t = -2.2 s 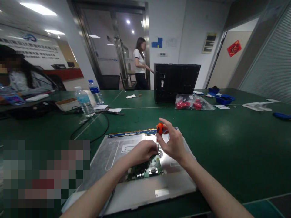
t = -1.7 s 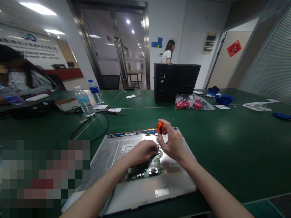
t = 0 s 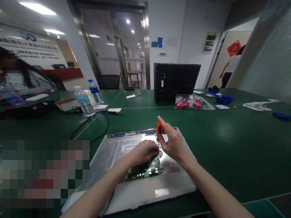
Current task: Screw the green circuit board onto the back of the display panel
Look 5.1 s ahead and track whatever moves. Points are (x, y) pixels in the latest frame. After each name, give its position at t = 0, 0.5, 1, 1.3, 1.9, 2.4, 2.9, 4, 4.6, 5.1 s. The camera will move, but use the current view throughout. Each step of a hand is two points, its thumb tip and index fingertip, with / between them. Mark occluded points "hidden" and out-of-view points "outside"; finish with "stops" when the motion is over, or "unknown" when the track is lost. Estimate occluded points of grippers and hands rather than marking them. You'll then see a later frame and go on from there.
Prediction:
left hand: (156, 153)/(160, 155) (157, 152)/(160, 154) (156, 153)/(159, 155) (156, 153)/(159, 155) (156, 153)/(158, 156) (155, 153)/(159, 155) (155, 153)/(159, 155) (130, 145)/(131, 146) (137, 149)/(139, 152) (137, 149)/(138, 153)

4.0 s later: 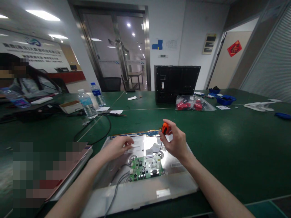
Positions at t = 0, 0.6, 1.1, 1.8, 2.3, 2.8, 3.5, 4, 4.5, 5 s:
orange-handled screwdriver: (165, 131) (164, 132) (163, 133) (163, 133) (163, 133) (163, 134) (163, 135) (171, 136) (167, 140) (166, 141)
left hand: (132, 146)/(133, 147) (139, 150)/(141, 153) (139, 150)/(140, 154) (157, 167)/(159, 171) (152, 162)/(156, 166) (156, 164)/(159, 168) (160, 172)/(162, 174) (151, 198)/(162, 189) (161, 198)/(166, 180) (166, 199)/(165, 180)
right hand: (161, 132)/(163, 122) (161, 133)/(162, 123) (160, 134)/(161, 123) (160, 134)/(161, 124) (160, 134)/(161, 124) (160, 134)/(161, 124) (160, 135)/(161, 124) (166, 136)/(169, 125) (163, 139)/(165, 131) (161, 141)/(163, 131)

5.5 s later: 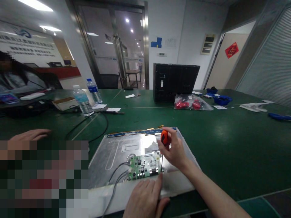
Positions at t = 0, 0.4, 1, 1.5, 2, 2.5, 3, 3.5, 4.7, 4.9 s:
orange-handled screwdriver: (164, 141) (164, 145) (167, 149) (166, 150) (164, 149) (165, 152) (164, 151) (163, 146) stops
right hand: (159, 141)/(162, 131) (159, 145)/(161, 136) (162, 145)/(162, 141) (161, 147)/(162, 142) (161, 154)/(158, 139) (158, 150)/(156, 140) (159, 149)/(156, 139) (162, 148)/(157, 135) (161, 150)/(157, 137) (163, 149)/(158, 136)

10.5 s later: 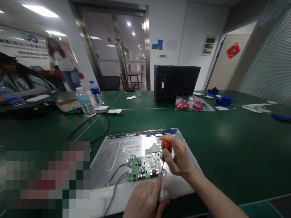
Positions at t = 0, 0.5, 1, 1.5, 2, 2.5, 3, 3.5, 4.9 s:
right hand: (164, 151)/(160, 143) (160, 150)/(159, 143) (160, 148)/(159, 142) (161, 149)/(158, 138) (164, 148)/(158, 136) (160, 150)/(158, 139) (158, 149)/(158, 141) (161, 148)/(158, 139) (159, 149)/(158, 141)

